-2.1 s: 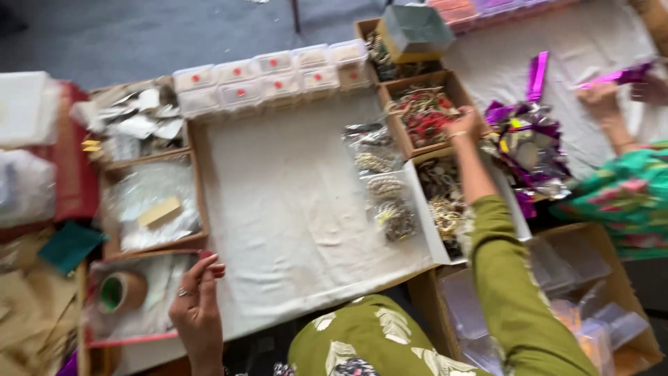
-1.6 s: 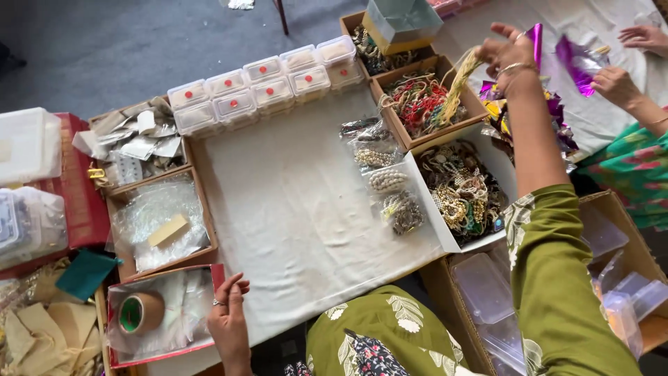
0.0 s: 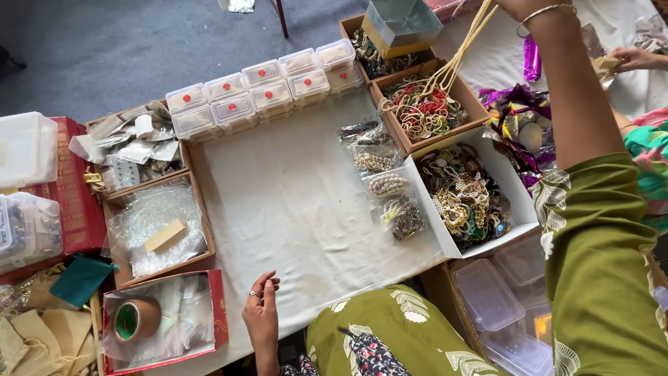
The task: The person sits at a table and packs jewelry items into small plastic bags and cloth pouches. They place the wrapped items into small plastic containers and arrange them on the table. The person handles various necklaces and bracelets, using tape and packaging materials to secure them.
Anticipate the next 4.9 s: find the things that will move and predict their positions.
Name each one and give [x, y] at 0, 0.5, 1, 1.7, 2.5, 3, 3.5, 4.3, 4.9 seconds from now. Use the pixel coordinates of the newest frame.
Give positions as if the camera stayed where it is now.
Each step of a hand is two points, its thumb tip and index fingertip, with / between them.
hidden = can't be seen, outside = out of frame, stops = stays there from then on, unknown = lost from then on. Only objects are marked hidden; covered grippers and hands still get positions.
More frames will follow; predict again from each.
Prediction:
gold bead necklace: hidden hidden hidden [318, 170] [323, 181] [293, 179] [310, 175] [295, 201] [297, 208]
left hand: [267, 282]/[271, 272] [267, 285]/[270, 276] [270, 290]/[271, 276] [301, 137]/[321, 126] [318, 164]/[314, 152] [271, 160]/[302, 155] [308, 183]/[335, 177] [267, 194]/[282, 177] [272, 197]/[290, 182]

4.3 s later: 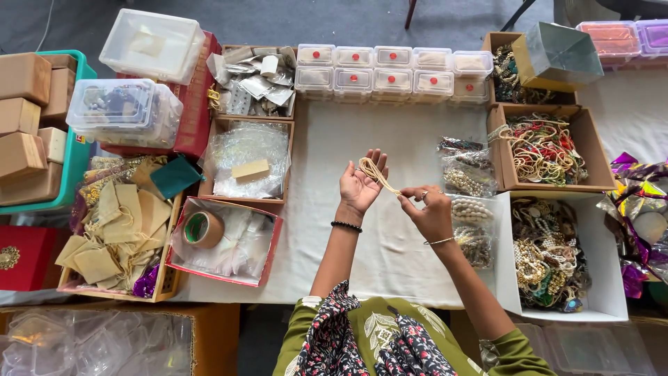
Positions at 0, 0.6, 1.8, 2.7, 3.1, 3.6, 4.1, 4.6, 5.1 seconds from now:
gold bead necklace: [377, 175] [376, 182] [380, 187] [386, 215] [389, 224] [354, 239] [361, 241] [367, 243] [369, 244]
small clear plastic bag: hidden hidden hidden hidden hidden [267, 232] [342, 227] [360, 221] [360, 223]
left hand: [351, 160]/[371, 150] [355, 164]/[377, 157] [367, 175]/[386, 169] [284, 216]/[286, 215] [213, 250]/[207, 245] [262, 225]/[263, 223] [330, 215]/[330, 214] [358, 236]/[353, 228] [359, 234]/[356, 230]
right hand: [401, 198]/[403, 190] [399, 204]/[398, 198] [387, 190]/[385, 183] [394, 208]/[385, 198] [398, 216]/[391, 206] [362, 220]/[345, 225] [360, 227]/[351, 224] [364, 227]/[360, 227] [365, 227]/[359, 228]

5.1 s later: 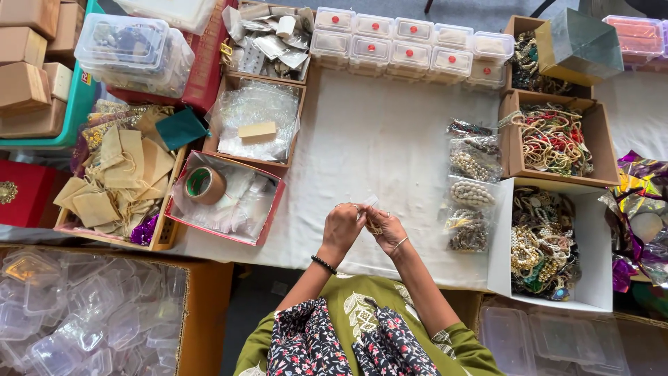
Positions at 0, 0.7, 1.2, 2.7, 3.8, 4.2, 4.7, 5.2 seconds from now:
gold bead necklace: [374, 226] [376, 223] [376, 222] [379, 224] [391, 204] [388, 189] [382, 193] [391, 203]
small clear plastic bag: [367, 204] [367, 202] [363, 195] [370, 216] [377, 210] [381, 199] [378, 199] [387, 208]
left hand: [366, 213]/[363, 210] [368, 207]/[364, 208] [368, 210]/[363, 209] [365, 227]/[373, 203] [384, 220]/[381, 190] [393, 207]/[381, 178] [388, 203]/[380, 173] [395, 212]/[391, 178]
right hand: [371, 208]/[365, 209] [371, 206]/[368, 205] [372, 206]/[370, 204] [370, 212]/[370, 214] [386, 205]/[384, 178] [391, 194]/[385, 175] [391, 194]/[382, 188] [409, 217]/[392, 208]

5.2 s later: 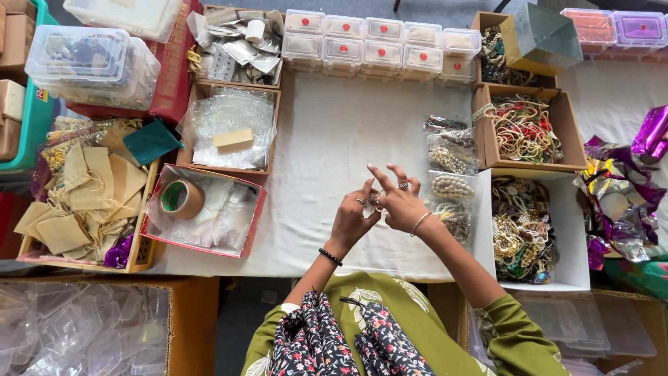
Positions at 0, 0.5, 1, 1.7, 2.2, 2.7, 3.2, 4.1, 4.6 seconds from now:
gold bead necklace: [373, 202] [368, 200] [366, 200] [367, 209] hidden hidden hidden [366, 226] [369, 212]
small clear plastic bag: [368, 207] [366, 204] [364, 204] [368, 210] [364, 211] [364, 214] [368, 215] [366, 222] [370, 209]
left hand: [377, 210]/[370, 176] [376, 208]/[362, 176] [372, 208]/[359, 175] [381, 226]/[367, 183] [376, 213]/[376, 199] [377, 216]/[375, 204] [380, 220]/[378, 205] [373, 213]/[372, 201] [362, 199]/[365, 195]
right hand: [391, 213]/[374, 206] [377, 204]/[375, 190] [393, 202]/[376, 195] [378, 219]/[379, 212] [381, 219]/[371, 210] [386, 219]/[369, 211] [385, 217]/[370, 213] [380, 214]/[380, 207] [383, 200]/[382, 193]

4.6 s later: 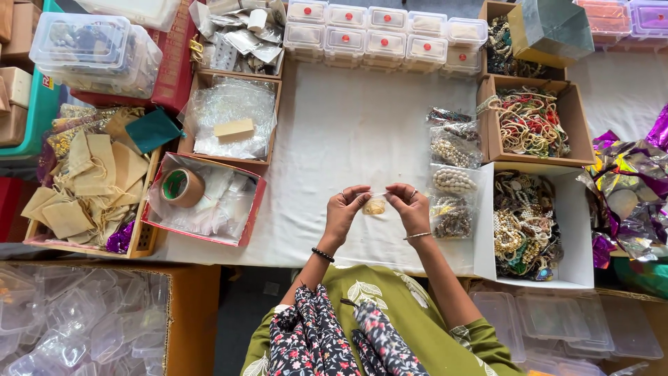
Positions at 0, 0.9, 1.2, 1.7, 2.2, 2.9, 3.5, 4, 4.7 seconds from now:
gold bead necklace: [374, 208] [378, 208] [379, 207] [375, 206] [383, 201] [408, 205] [406, 206] [390, 215] hidden
small clear plastic bag: [375, 205] [379, 204] [379, 202] [374, 204] [382, 200] [408, 203] [406, 204] [391, 213] hidden
beige cloth drawstring pouch: hidden hidden hidden hidden hidden hidden [289, 168] [342, 173] [344, 182]
left hand: [366, 194]/[370, 190] [370, 199]/[371, 193] [370, 199]/[369, 189] [370, 205]/[366, 197] [255, 172]/[243, 165] [168, 182]/[133, 177] [328, 189]/[310, 182] [345, 198]/[343, 189] [355, 201]/[354, 197]
right hand: [388, 196]/[388, 189] [392, 195]/[394, 189] [390, 198]/[391, 191] [385, 194]/[384, 193] [390, 203]/[391, 196] [416, 204]/[420, 199] [416, 206]/[418, 202] [404, 214]/[401, 212] [369, 194]/[369, 196]

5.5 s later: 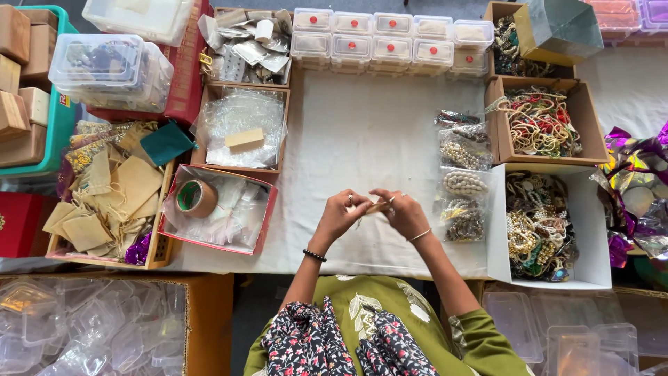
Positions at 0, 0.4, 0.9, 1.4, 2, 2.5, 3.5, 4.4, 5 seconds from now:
beige cloth drawstring pouch: [376, 207] [492, 162] [377, 197] [376, 196] [373, 191] [374, 187] [377, 201] stops
left hand: [365, 202]/[367, 198] [329, 204]/[333, 202] [356, 225]/[353, 210] [350, 217]/[349, 214] [365, 214]/[369, 211] [368, 199]/[374, 193] [365, 198]/[364, 196] [337, 201]/[338, 203] [140, 342]/[138, 334]
right hand: [383, 206]/[379, 193] [464, 167]/[472, 165] [407, 223]/[405, 210] [407, 214]/[407, 211] [380, 214]/[378, 205] [382, 197]/[383, 194] [387, 199]/[387, 198] [381, 195]/[386, 188] [379, 195]/[384, 192]

